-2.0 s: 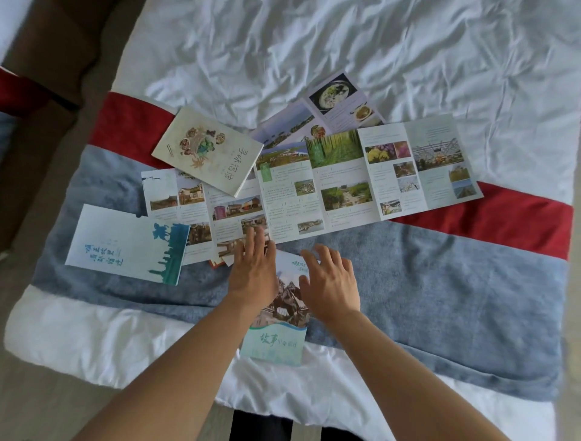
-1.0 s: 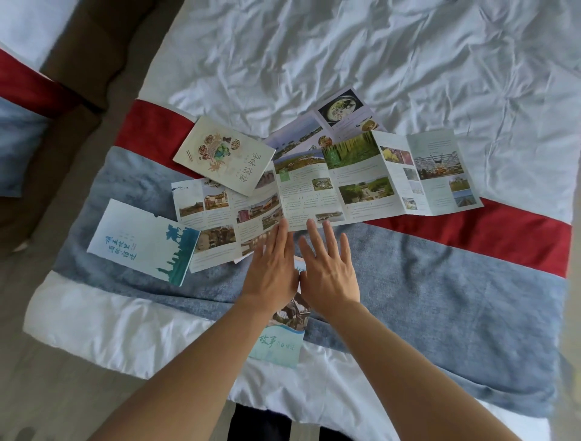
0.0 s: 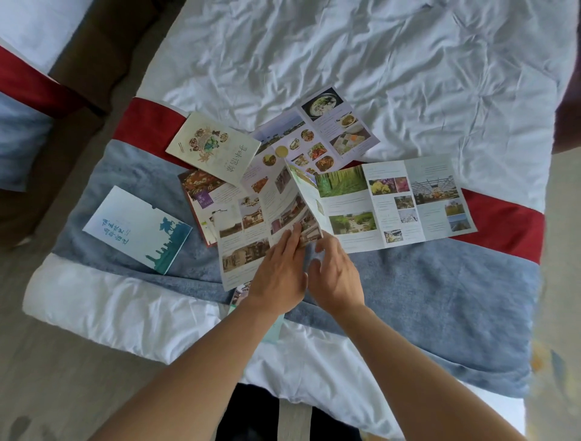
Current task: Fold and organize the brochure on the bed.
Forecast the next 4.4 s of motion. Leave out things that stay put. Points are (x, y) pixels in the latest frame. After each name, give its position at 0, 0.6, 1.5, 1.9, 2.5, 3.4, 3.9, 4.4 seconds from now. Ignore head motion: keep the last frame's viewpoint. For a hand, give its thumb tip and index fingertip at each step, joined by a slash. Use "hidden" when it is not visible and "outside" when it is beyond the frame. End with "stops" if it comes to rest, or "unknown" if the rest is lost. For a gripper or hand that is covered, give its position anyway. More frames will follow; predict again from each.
blossom-cover fold-out brochure: (334, 211) (343, 227) (348, 242) (355, 238) (362, 237) (353, 264) (348, 282) (336, 285)
left hand: (304, 271)/(303, 234) (274, 261)/(272, 257) (282, 261)/(271, 261) (268, 251)/(265, 248) (327, 264)/(320, 251) (311, 265)/(313, 257) (324, 277)/(320, 268) (309, 274)/(303, 248)
right hand: (314, 258)/(316, 250) (344, 266)/(343, 249) (368, 279)/(358, 270) (365, 270)/(360, 267) (333, 263)/(328, 264) (359, 270)/(362, 265) (367, 291)/(358, 289) (348, 290)/(358, 264)

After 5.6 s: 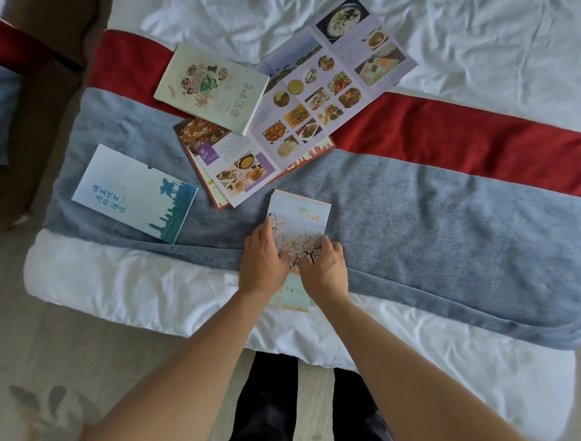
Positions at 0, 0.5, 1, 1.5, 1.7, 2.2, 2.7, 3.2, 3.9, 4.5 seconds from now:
blossom-cover fold-out brochure: (295, 247) (282, 242) stops
purple food brochure with crab cover: (300, 105) (300, 105) (300, 105) (300, 105) (301, 105) (300, 103) (317, 112) (312, 147) (322, 170) (310, 205)
left hand: (283, 251)/(267, 218) (274, 255)/(292, 222) (276, 253)/(294, 226) (250, 197)/(243, 187) (242, 194)/(240, 192) (236, 196)/(220, 186) (283, 203)/(272, 185) (256, 200)/(257, 207) (277, 213)/(279, 198) (291, 210)/(289, 202)
right hand: (305, 259)/(317, 242) (303, 265)/(304, 233) (308, 262)/(305, 237) (313, 245)/(308, 222) (309, 242)/(299, 216) (305, 234)/(298, 202) (295, 209)/(295, 184) (318, 197)/(314, 198) (320, 205)/(343, 180) (335, 210)/(332, 204)

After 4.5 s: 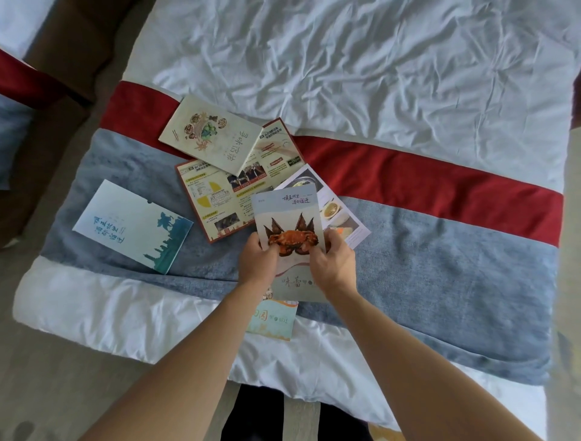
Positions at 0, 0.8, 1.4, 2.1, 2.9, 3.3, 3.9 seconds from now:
purple food brochure with crab cover: (295, 241) (319, 251) (329, 235) (288, 272) (278, 281) stops
left hand: (277, 246)/(276, 238) (306, 258)/(304, 249) (324, 256)/(322, 240) (271, 265)/(262, 257) (281, 290)/(280, 258) (281, 289)/(280, 259) (243, 233)/(240, 227)
right hand: (316, 248)/(314, 242) (347, 259)/(347, 260) (359, 258)/(374, 240) (307, 288)/(312, 290) (286, 283)/(292, 254) (286, 281)/(291, 253) (277, 234)/(280, 223)

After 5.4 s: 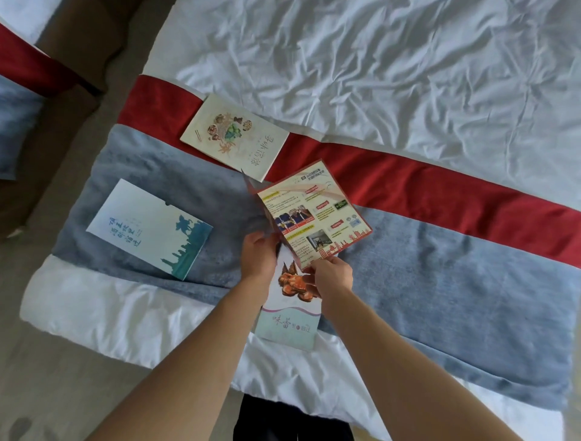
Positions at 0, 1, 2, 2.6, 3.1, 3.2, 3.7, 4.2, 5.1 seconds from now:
red fire-safety leaflet: (307, 216) (316, 261) (304, 294) (297, 295) stops
white and teal brochure sleeve: (149, 228) (149, 228) (149, 228) (149, 228) (149, 228) (149, 228) (149, 228) (145, 226) (178, 186)
left hand: (274, 233)/(282, 234) (302, 278)/(308, 270) (289, 290)/(289, 265) (297, 311)/(298, 271) (296, 306)/(298, 268) (292, 301)/(297, 267) (229, 275)/(222, 254) (168, 245)/(125, 235) (212, 188)/(151, 187)
right hand: (317, 269)/(310, 258) (336, 274)/(347, 260) (317, 309)/(330, 284) (300, 299)/(312, 263) (300, 296)/(310, 265) (301, 290)/(307, 270) (234, 277)/(238, 257) (181, 241)/(189, 215) (225, 205)/(215, 211)

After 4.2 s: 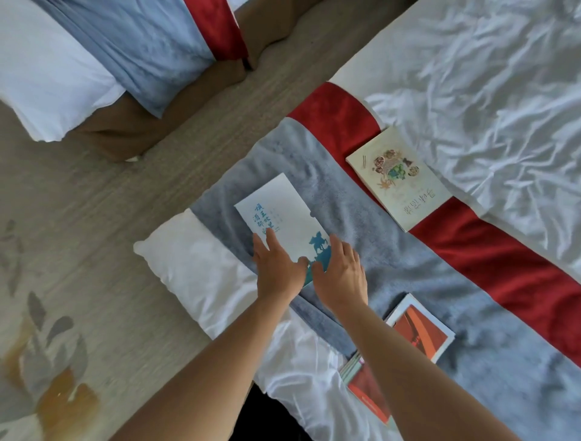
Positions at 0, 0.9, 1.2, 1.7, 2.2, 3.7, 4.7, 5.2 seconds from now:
white and teal brochure sleeve: (286, 227) (342, 209) (343, 188) (342, 174) (326, 192) (352, 257) (345, 264) (340, 262)
cream illustrated booklet: (399, 178) (399, 178) (399, 178) (400, 177) (407, 196) (381, 297) (373, 307) (372, 301)
left hand: (301, 256)/(265, 228) (381, 229)/(316, 198) (371, 208)/(318, 175) (370, 189)/(321, 158) (354, 207)/(305, 175) (361, 286)/(346, 230) (359, 296)/(340, 241) (329, 262)/(312, 229)
right hand: (318, 260)/(332, 237) (378, 248)/(370, 251) (373, 229)/(365, 224) (405, 211)/(424, 217) (432, 246)/(436, 226) (430, 298)/(425, 283) (426, 283)/(414, 268) (389, 286)/(407, 285)

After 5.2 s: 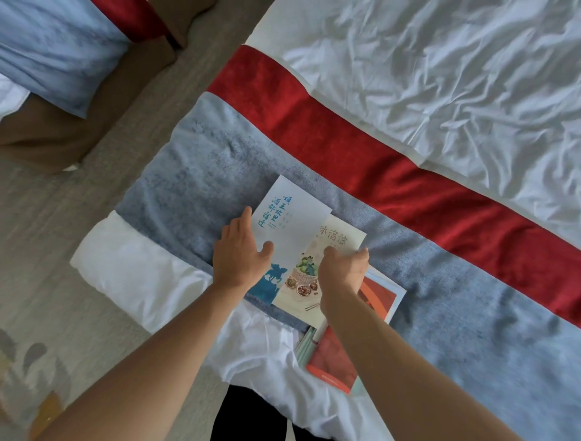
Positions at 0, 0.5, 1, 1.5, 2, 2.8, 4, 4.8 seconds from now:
white and teal brochure sleeve: (281, 238) (266, 240) (261, 230) (288, 228) (343, 261) (356, 326) (355, 324) (375, 318)
cream illustrated booklet: (320, 271) (303, 262) (306, 249) (326, 212) (392, 242) (409, 316) (404, 317) (433, 308)
left hand: (268, 240)/(245, 209) (240, 225)/(244, 220) (235, 218)/(243, 211) (258, 216)/(261, 204) (318, 264)/(326, 234) (332, 332)/(344, 301) (332, 321)/(327, 300) (347, 314)/(352, 268)
right hand: (331, 254)/(353, 249) (328, 255)/(322, 242) (331, 248)/(322, 232) (316, 241)/(311, 226) (364, 279)/(381, 236) (370, 347)/(388, 312) (365, 338)/(385, 333) (382, 335)/(424, 309)

